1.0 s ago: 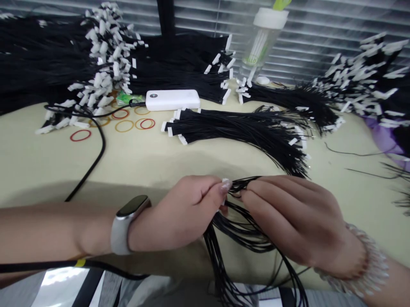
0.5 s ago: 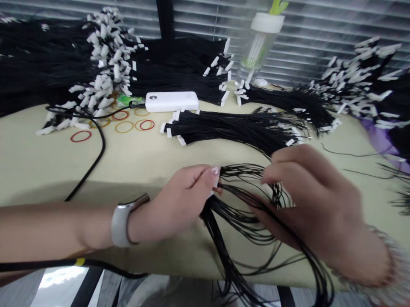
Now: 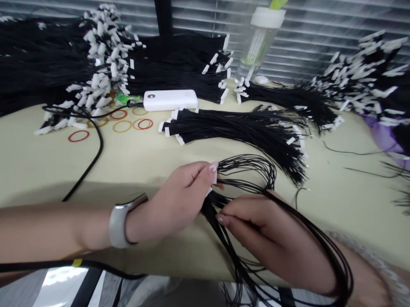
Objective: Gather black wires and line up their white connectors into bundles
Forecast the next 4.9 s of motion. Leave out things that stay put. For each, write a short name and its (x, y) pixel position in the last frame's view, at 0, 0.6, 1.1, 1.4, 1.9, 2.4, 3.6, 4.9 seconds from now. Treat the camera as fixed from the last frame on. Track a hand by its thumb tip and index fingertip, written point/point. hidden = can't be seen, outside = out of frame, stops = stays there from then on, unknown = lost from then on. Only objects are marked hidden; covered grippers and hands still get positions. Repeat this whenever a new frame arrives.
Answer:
looped black wire bundle with white connectors: (243, 209) (244, 215) (248, 222) (250, 225) (247, 224) (245, 223) (244, 232) (250, 227)
left hand: (217, 167)/(214, 188) (217, 165)/(214, 190) (220, 172)/(214, 196) (221, 170)/(215, 195) (219, 170)/(213, 196) (218, 172)/(212, 196) (224, 184)/(208, 204) (217, 168)/(213, 193)
right hand: (229, 221)/(243, 241) (258, 196)/(265, 204) unknown

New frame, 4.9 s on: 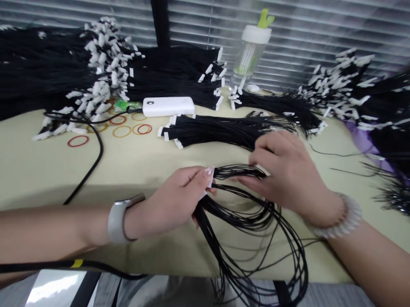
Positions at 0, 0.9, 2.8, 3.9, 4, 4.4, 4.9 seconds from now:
looped black wire bundle with white connectors: (245, 222) (239, 202) (242, 217) (237, 222) (236, 222) (239, 227) (235, 206)
left hand: (214, 168)/(210, 192) (213, 166)/(209, 189) (214, 171)/(207, 196) (216, 170)/(208, 196) (218, 172)/(210, 196) (221, 175)/(211, 198) (214, 165)/(211, 189)
right hand: (241, 174)/(252, 161) (224, 219)/(236, 234) (332, 115)/(330, 89) (251, 193)/(245, 198) (250, 195)/(245, 199) (240, 196)/(235, 196) (238, 231)/(261, 242)

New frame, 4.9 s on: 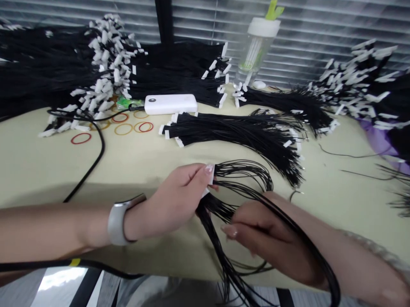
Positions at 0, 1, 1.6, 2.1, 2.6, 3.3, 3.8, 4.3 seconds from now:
looped black wire bundle with white connectors: (236, 210) (247, 207) (245, 224) (246, 224) (242, 232) (241, 234) stops
left hand: (214, 166)/(211, 191) (218, 171)/(211, 193) (217, 171)/(212, 194) (217, 173)/(214, 196) (221, 177)/(209, 199) (223, 180)/(209, 202) (225, 182)/(208, 203) (226, 186)/(208, 205)
right hand: (237, 236)/(262, 249) (225, 227)/(230, 238) (314, 138)/(308, 130) (285, 161)/(289, 148) (245, 197)/(243, 205) (246, 202)/(242, 207) (247, 206)/(259, 216) (246, 207)/(256, 215)

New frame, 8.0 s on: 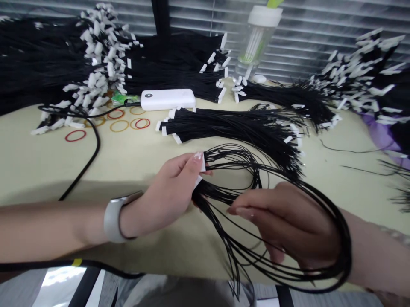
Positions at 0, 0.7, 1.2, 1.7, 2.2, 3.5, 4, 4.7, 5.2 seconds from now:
looped black wire bundle with white connectors: (236, 201) (237, 202) (240, 210) (242, 218) (243, 224) (241, 225) (234, 207) (245, 225) (242, 226)
left hand: (202, 156)/(203, 176) (207, 160)/(206, 181) (207, 160)/(208, 182) (212, 165)/(208, 189) (210, 164)/(207, 190) (212, 163)/(207, 189) (205, 157)/(205, 179) (214, 166)/(209, 194) (214, 170)/(207, 193)
right hand: (246, 215)/(240, 230) (220, 216)/(239, 239) (257, 198)/(261, 204) (348, 121)/(357, 77) (251, 186)/(246, 189) (244, 199)/(261, 185) (247, 226)/(261, 238) (312, 130)/(317, 102) (252, 192)/(249, 195)

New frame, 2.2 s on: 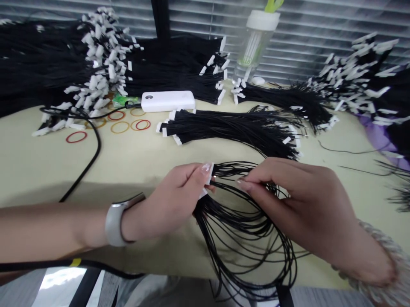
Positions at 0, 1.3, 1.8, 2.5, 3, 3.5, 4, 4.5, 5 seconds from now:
looped black wire bundle with white connectors: (242, 223) (241, 224) (234, 207) (245, 224) (241, 225) (240, 225) (238, 231) (242, 226) (237, 205)
left hand: (210, 165)/(207, 190) (211, 164)/(207, 189) (205, 157)/(205, 179) (214, 166)/(209, 194) (214, 170)/(207, 193) (217, 171)/(205, 194) (219, 175)/(206, 201) (213, 166)/(209, 191) (208, 158)/(207, 184)
right hand: (250, 186)/(246, 189) (243, 199)/(260, 184) (246, 225)/(261, 237) (308, 131)/(313, 104) (252, 192)/(249, 195) (252, 190)/(244, 192) (244, 202)/(241, 204) (251, 193)/(268, 181) (223, 228)/(246, 244)

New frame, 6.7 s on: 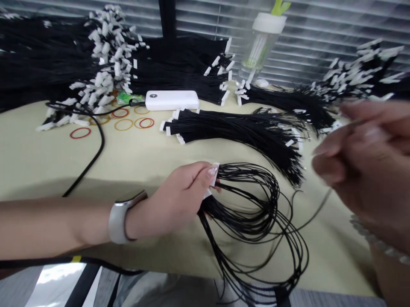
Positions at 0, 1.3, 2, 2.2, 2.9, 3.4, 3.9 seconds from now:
looped black wire bundle with white connectors: (247, 222) (243, 230) (239, 237) (239, 233) (239, 203) (242, 203) (245, 204)
left hand: (217, 169)/(210, 191) (221, 172)/(211, 196) (223, 178)/(213, 204) (223, 174)/(212, 199) (211, 158)/(211, 180) (215, 160)/(210, 184) (217, 165)/(212, 185)

